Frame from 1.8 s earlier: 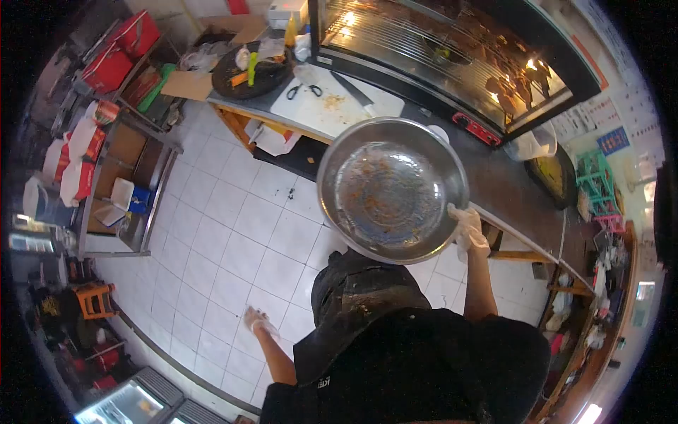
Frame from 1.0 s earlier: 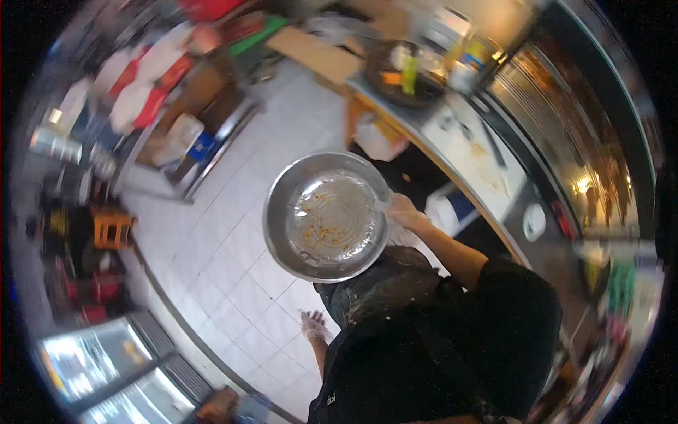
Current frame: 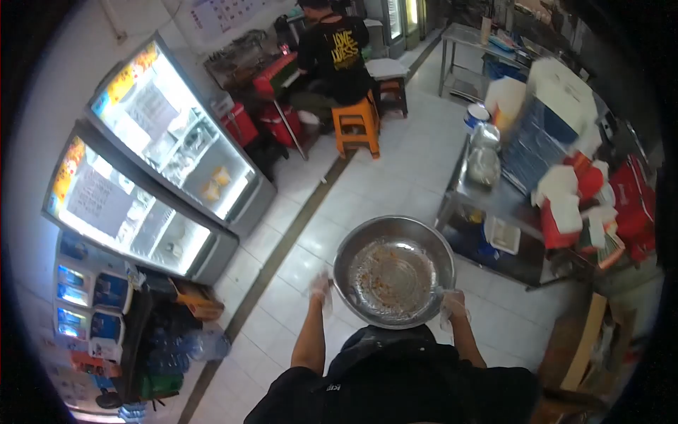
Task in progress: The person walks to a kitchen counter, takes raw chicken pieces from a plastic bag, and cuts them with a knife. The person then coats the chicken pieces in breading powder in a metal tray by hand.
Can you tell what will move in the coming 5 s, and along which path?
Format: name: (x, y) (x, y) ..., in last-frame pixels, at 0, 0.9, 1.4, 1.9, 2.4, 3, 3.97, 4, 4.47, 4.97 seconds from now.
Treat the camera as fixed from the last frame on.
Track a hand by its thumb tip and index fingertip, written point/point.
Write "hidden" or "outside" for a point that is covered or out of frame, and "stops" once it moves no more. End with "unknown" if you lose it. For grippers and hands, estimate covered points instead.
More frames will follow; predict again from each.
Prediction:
large round steel bowl with crumbs: (394, 271) (432, 107) (455, 63) (440, 35) (427, 25) (433, 21) (476, 23) (478, 24) (502, 34) (530, 51)
left hand: (327, 269)/(334, 278) (386, 84)/(386, 96) (403, 84)/(407, 90) (405, 51)/(408, 57) (404, 28)/(405, 34) (401, 31)/(402, 36) (440, 27)/(439, 29) (442, 27)/(441, 29) (494, 29)/(494, 30) (504, 41)/(503, 43)
right hand: (445, 300)/(447, 300) (456, 124)/(459, 132) (472, 70)/(474, 79) (457, 38)/(458, 42) (443, 31)/(444, 35) (442, 26)/(442, 27) (476, 24)/(475, 26) (478, 25)/(477, 28) (499, 33)/(498, 35) (524, 49)/(522, 50)

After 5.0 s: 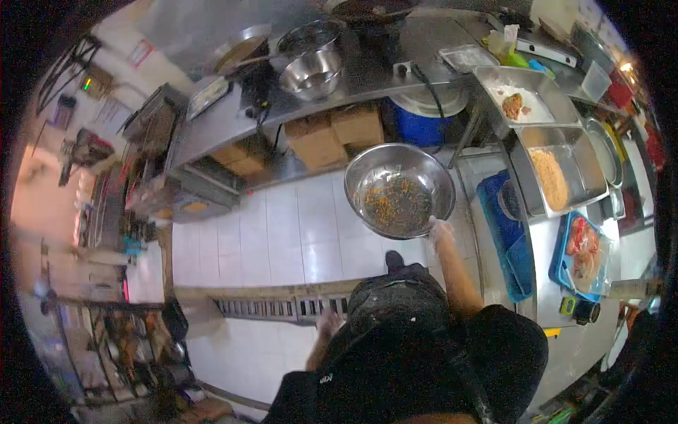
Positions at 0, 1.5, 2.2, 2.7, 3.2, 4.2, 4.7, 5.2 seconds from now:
yellow-handled knife: (552, 333) (552, 333) (552, 333) (552, 333) (552, 333) (552, 333) (576, 321) (574, 329)
left hand: (320, 301)/(326, 300) (306, 160)/(312, 167) (289, 155)/(297, 159) (303, 132)/(309, 130) (368, 116)/(381, 123) (538, 121)/(541, 138) (612, 206)/(608, 213) (601, 260)/(597, 253)
right hand: (435, 219)/(430, 226) (420, 116)/(426, 117) (361, 135)/(363, 136) (299, 154)/(300, 156) (369, 153)/(374, 159) (567, 209)/(562, 211) (574, 322)/(566, 327) (567, 335)/(561, 339)

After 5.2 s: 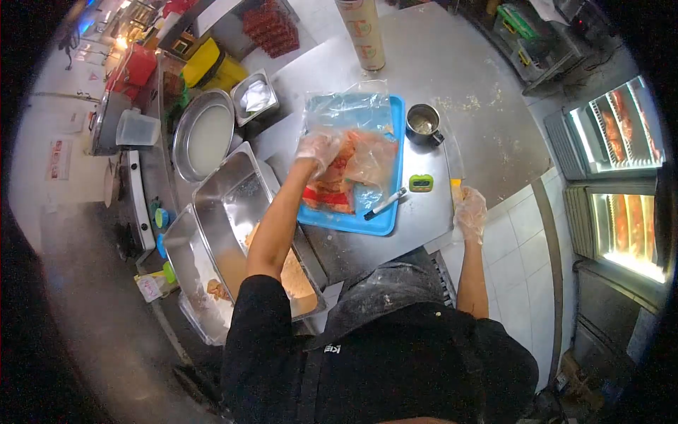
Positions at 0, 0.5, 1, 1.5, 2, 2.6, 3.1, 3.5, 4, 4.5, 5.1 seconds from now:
yellow-handled knife: (452, 178) (436, 210) stops
clear plastic chicken bag with red label: (341, 161) (348, 193) (344, 186) (341, 189) (342, 185) (346, 182) (346, 183) (335, 199) (327, 213) stops
raw chicken piece: hidden hidden hidden hidden hidden hidden (364, 160) (307, 220) (275, 297) (271, 290) (269, 281)
left hand: (340, 143)/(332, 148) (344, 187)/(338, 191) (349, 217)/(341, 211) (367, 229)/(344, 208) (375, 233)/(351, 211) (372, 229)/(352, 211) (369, 228)/(356, 214) (306, 230)/(312, 225) (267, 288)/(266, 277) (263, 285)/(270, 277) (272, 288)/(264, 272)
right hand: (462, 191)/(467, 191) (334, 169)/(340, 159) (333, 143)/(333, 141) (350, 176)/(343, 174) (356, 169)/(350, 168) (360, 167)/(350, 164) (363, 158)/(358, 156) (317, 227)/(316, 221) (270, 294)/(273, 287) (271, 292)/(267, 283) (268, 277)/(266, 265)

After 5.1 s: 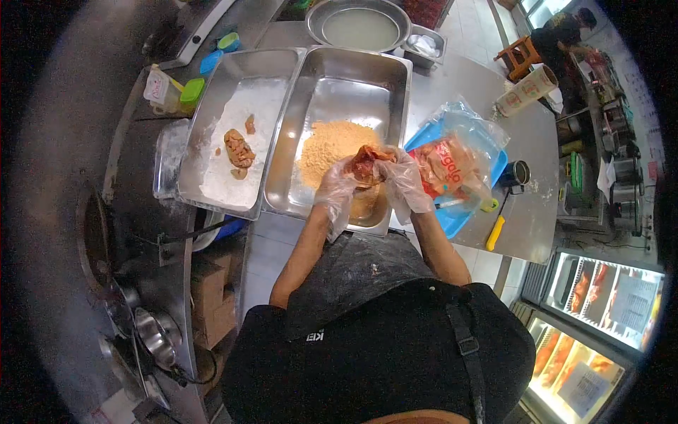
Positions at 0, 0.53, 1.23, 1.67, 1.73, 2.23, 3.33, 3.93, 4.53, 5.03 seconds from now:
clear plastic chicken bag with red label: (453, 161) (453, 161) (453, 161) (453, 161) (453, 161) (453, 161) (453, 161) (448, 162) (439, 163) (440, 162)
raw chicken piece: (367, 166) (367, 168) (360, 170) (354, 174) (354, 175) (354, 178) (343, 161) (332, 183) (337, 171) (337, 173)
left hand: (363, 175)/(361, 156) (366, 176)/(363, 173) (363, 182)/(362, 163) (363, 186)/(362, 165) (360, 183)/(358, 165) (361, 188)/(361, 173) (355, 167)/(340, 156) (334, 167)/(321, 153) (350, 173)/(344, 166) (355, 173)/(351, 169)
right hand: (380, 161)/(379, 151) (383, 169)/(378, 158) (372, 179)/(370, 168) (367, 178)/(367, 165) (365, 179)/(365, 164) (368, 178)/(365, 170) (357, 156)/(358, 153) (461, 147)/(462, 144) (444, 141)/(446, 139) (448, 141)/(451, 140)

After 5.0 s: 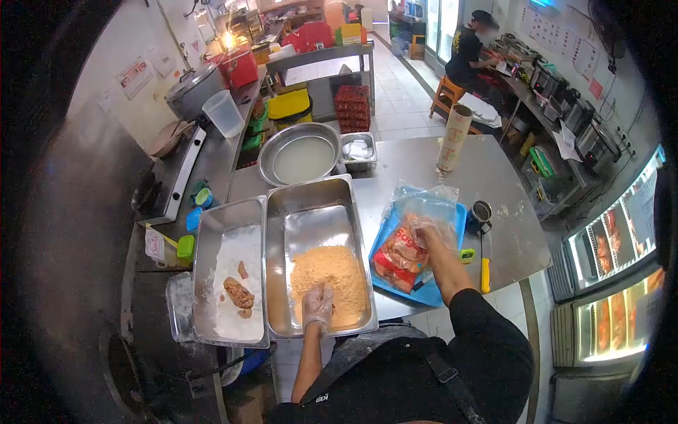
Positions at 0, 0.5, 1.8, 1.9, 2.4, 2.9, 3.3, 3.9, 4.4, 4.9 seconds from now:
raw chicken piece: hidden (388, 228) (323, 281) (325, 281) (335, 286) (328, 291) (333, 296) (333, 287) (328, 301) (324, 292)
left hand: (333, 289)/(331, 287) (339, 271)/(339, 265) (337, 290)/(330, 278) (334, 283)/(331, 278) (342, 286)/(343, 291) (321, 285)/(327, 285) (336, 293)/(334, 284) (317, 286)/(328, 284) (340, 305)/(336, 293) (338, 297)/(331, 285)
right hand: (408, 225)/(411, 223) (400, 232)/(401, 224) (332, 287)/(330, 269) (337, 286)/(335, 272) (349, 277)/(351, 275) (355, 266)/(353, 267) (344, 283)/(341, 278) (347, 277)/(345, 279) (337, 290)/(332, 280) (344, 293)/(340, 284)

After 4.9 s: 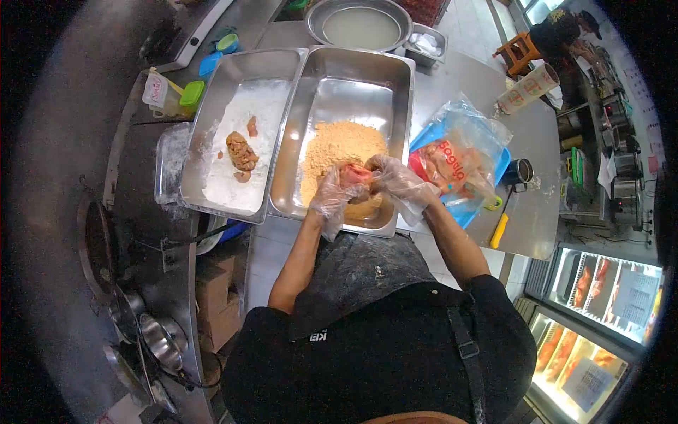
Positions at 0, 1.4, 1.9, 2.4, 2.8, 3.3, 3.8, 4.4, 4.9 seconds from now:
raw chicken piece: (356, 176) (338, 181) (334, 184) (336, 183) (336, 183) (310, 173) (310, 173) (310, 173) hidden
raw chicken piece: hidden hidden hidden hidden (500, 138) (390, 162) (369, 165) (349, 176) (332, 165)
left hand: (366, 187)/(361, 169) (342, 163)/(330, 152) (330, 168)/(322, 161) (333, 165)/(330, 162) (335, 163)/(334, 159) (379, 169)/(381, 154) (366, 170)/(362, 148) (345, 171)/(352, 167) (345, 170)/(336, 163)
right hand: (375, 184)/(371, 172) (469, 157)/(466, 154) (461, 158)/(459, 155) (474, 152)/(470, 147) (505, 142)/(503, 143) (430, 155)/(429, 155) (384, 176)/(381, 172) (371, 177)/(366, 165) (354, 173)/(352, 165)

